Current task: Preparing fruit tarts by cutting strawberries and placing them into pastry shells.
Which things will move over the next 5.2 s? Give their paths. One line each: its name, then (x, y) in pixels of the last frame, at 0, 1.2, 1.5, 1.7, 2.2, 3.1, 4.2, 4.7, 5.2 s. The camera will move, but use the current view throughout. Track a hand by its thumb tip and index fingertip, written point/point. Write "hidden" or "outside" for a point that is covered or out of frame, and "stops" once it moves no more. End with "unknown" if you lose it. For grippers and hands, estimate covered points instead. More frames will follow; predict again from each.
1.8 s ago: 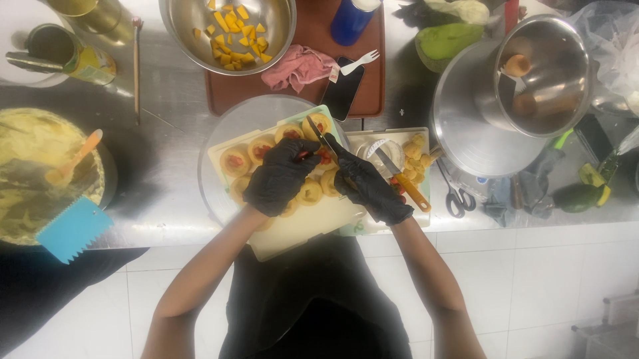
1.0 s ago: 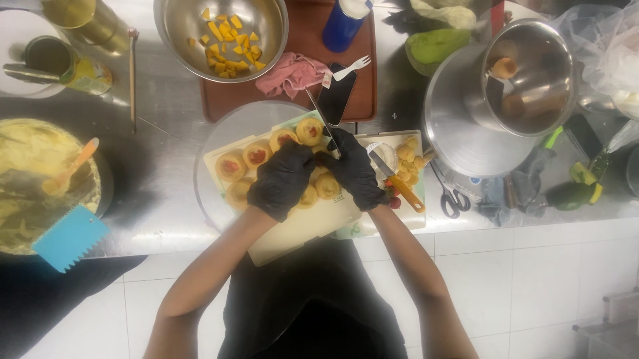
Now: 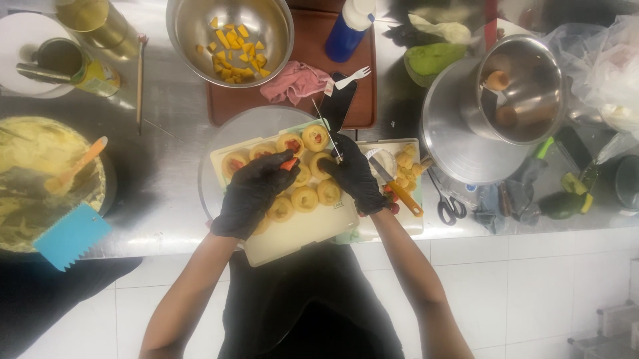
small kitchen knife with brown handle: (327, 132) (300, 178) (298, 167) (303, 161) (295, 179) (295, 174) (299, 164) (310, 152) (300, 143)
cut strawberry piece: (289, 164) (301, 188) (285, 178) (285, 178) (302, 180) hidden hidden (303, 178) hidden
left hand: (288, 175)/(292, 153) (298, 196)/(302, 180) (284, 185)/(281, 164) (283, 184)/(281, 167) (298, 188)/(298, 171) (300, 190)/(300, 174) (301, 181)/(298, 172) (295, 180)/(301, 168) (298, 179)/(309, 167)
right hand: (320, 165)/(329, 135) (317, 200)/(310, 176) (318, 188)/(305, 169) (318, 187)/(307, 161) (314, 199)/(308, 168) (311, 198)/(302, 174) (314, 171)/(307, 182) (310, 187)/(312, 149) (303, 175)/(309, 139)

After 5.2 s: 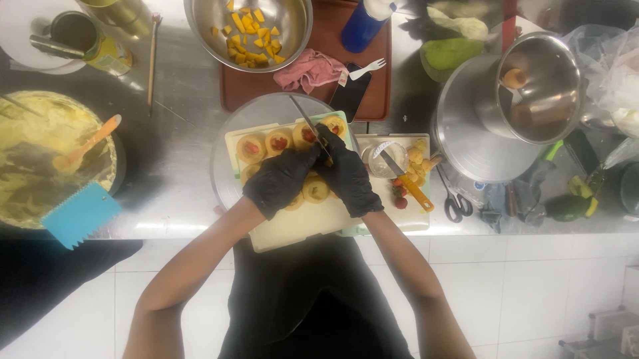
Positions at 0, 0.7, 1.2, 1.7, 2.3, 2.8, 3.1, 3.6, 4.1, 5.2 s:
small kitchen knife with brown handle: (313, 132) hidden hidden hidden (409, 225) (404, 225) (386, 215) (394, 209) (396, 207) (398, 204)
red strawberry: (400, 202) (400, 202) (400, 206) (389, 221) (411, 225) (383, 208) (376, 204) (377, 198) (379, 211) (398, 198)
left hand: (310, 168)/(321, 156) (309, 159)/(314, 151) (302, 163)/(310, 158) (343, 193)/(350, 172) (393, 215)/(405, 207) (375, 209)/(382, 193) (367, 202)/(374, 190) (363, 200)/(373, 184) (366, 211)/(371, 197) (384, 197)/(392, 183)
right hand: (315, 164)/(323, 127) (386, 217)/(389, 209) (389, 201)/(403, 193) (384, 225)/(395, 207) (403, 249)/(416, 218) (405, 250)/(414, 215) (383, 238)/(381, 216) (389, 235)/(401, 207) (401, 228)/(400, 202) (402, 233)/(410, 200)

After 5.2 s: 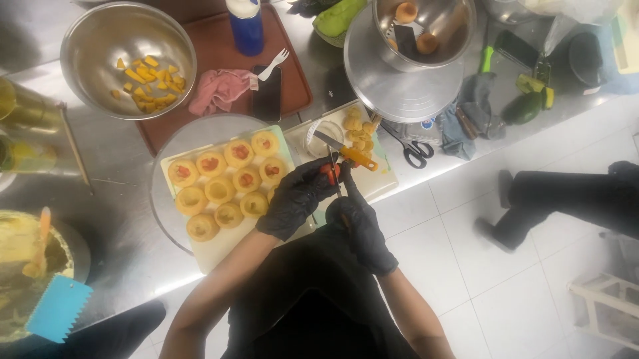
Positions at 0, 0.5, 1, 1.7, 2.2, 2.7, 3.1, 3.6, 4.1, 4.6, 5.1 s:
small kitchen knife with brown handle: (335, 177) (333, 183) (334, 180) (278, 182) (261, 195) (259, 182) (251, 194) (260, 192) (251, 167) (265, 176) (274, 171)
red strawberry: (330, 173) (329, 177) (331, 179) (285, 180) (268, 190) (260, 202) (265, 192) (265, 201) (225, 194) (213, 196) (209, 198)
left hand: (323, 176)/(328, 160) (326, 186)/(329, 158) (337, 196)/(330, 166) (281, 193)/(276, 172) (267, 201)/(264, 188) (257, 201)/(257, 187) (260, 198)/(260, 189) (258, 205)/(263, 195) (226, 202)/(224, 191) (209, 201)/(211, 191) (204, 203)/(206, 192)
right hand: (345, 202)/(348, 169) (342, 207)/(347, 169) (337, 209)/(339, 164) (310, 194)/(286, 171) (264, 205)/(259, 166) (278, 193)/(263, 175) (274, 205)/(260, 175) (278, 202)/(263, 181) (271, 175)/(263, 171) (264, 183)/(253, 171) (269, 188)/(260, 175)

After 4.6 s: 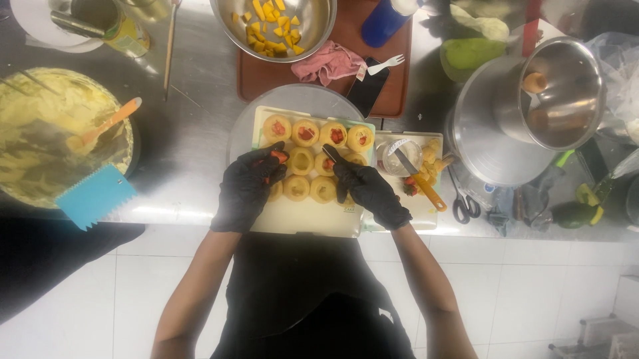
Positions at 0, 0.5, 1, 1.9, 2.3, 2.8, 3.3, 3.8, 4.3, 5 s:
small kitchen knife with brown handle: (336, 162) (345, 160) (315, 158) (322, 137) (294, 171) (297, 175) (304, 160) (297, 169) (302, 151) (303, 148)
red strawberry: (280, 157) (274, 156) (272, 154) (275, 154) (299, 167) (299, 173) (289, 170) (293, 166) (285, 167) (265, 164)
left hand: (275, 160)/(278, 150) (269, 158)/(272, 148) (265, 157)/(268, 147) (268, 158)/(271, 150) (296, 182)/(296, 167) (299, 187)/(302, 179) (298, 181)/(295, 154) (291, 173)/(297, 162) (296, 170)/(298, 153) (283, 166)/(284, 150)
right hand: (336, 168)/(325, 151) (333, 175)/(328, 157) (328, 171)/(338, 168) (326, 160)/(337, 152) (315, 192)/(305, 157) (314, 195)/(301, 162) (319, 183)/(308, 166) (310, 186)/(301, 160) (321, 166)/(307, 166) (325, 166)/(311, 167)

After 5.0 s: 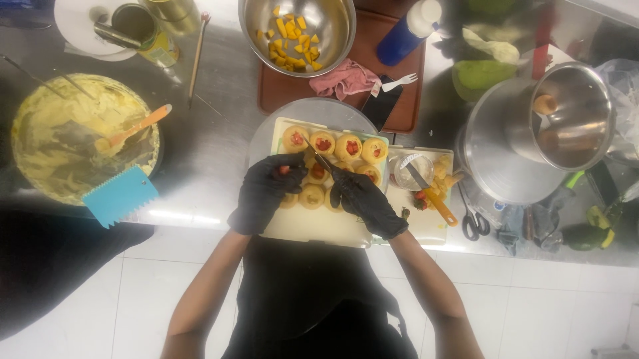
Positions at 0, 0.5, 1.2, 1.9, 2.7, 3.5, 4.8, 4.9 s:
small kitchen knife with brown handle: (319, 158) (308, 152) (305, 176) (313, 165) (311, 160) (319, 154) (317, 159) (326, 149)
red strawberry: (284, 171) (270, 176) (308, 173) (299, 178) (297, 173) (300, 170) (287, 179) (289, 177)
left hand: (301, 173)/(302, 158) (268, 173)/(276, 151) (308, 181)/(309, 163) (305, 188)/(297, 160) (297, 182)/(289, 156) (300, 180)/(295, 156) (303, 179)/(298, 151) (304, 177)/(298, 149)
right hand: (340, 176)/(325, 176) (320, 166)/(319, 133) (331, 199)/(317, 163) (328, 183)/(316, 164) (327, 181)/(327, 141) (322, 176)/(325, 137) (334, 172)/(320, 180) (337, 170)/(324, 178)

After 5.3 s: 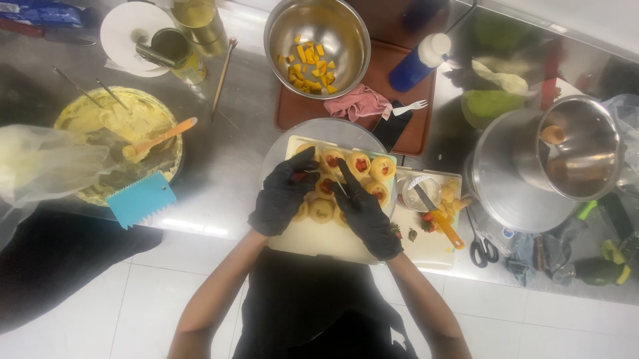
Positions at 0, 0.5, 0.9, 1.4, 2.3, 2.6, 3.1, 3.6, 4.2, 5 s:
small kitchen knife with brown handle: (340, 187) (321, 171) (324, 164) (319, 172) (297, 187) (298, 186) (298, 188) (299, 183) (404, 114) (391, 104)
red strawberry: (299, 177) (267, 178) (264, 174) (276, 170) (293, 182) (301, 183) (304, 185) (300, 179) (247, 182) (248, 214)
left hand: (314, 181)/(312, 155) (258, 168)/(268, 150) (255, 172)/(261, 148) (260, 172)/(269, 150) (297, 191)/(290, 155) (299, 193)/(305, 167) (299, 190)/(304, 166) (298, 185)/(291, 152) (261, 189)/(252, 160) (239, 211)/(238, 191)
right hand: (338, 192)/(343, 160) (333, 193)/(339, 151) (336, 188)/(346, 145) (333, 192)/(340, 153) (327, 214)/(314, 177) (318, 210)/(308, 175) (320, 215)/(312, 177) (313, 206)/(310, 169) (414, 132)/(409, 121) (397, 104)/(396, 110)

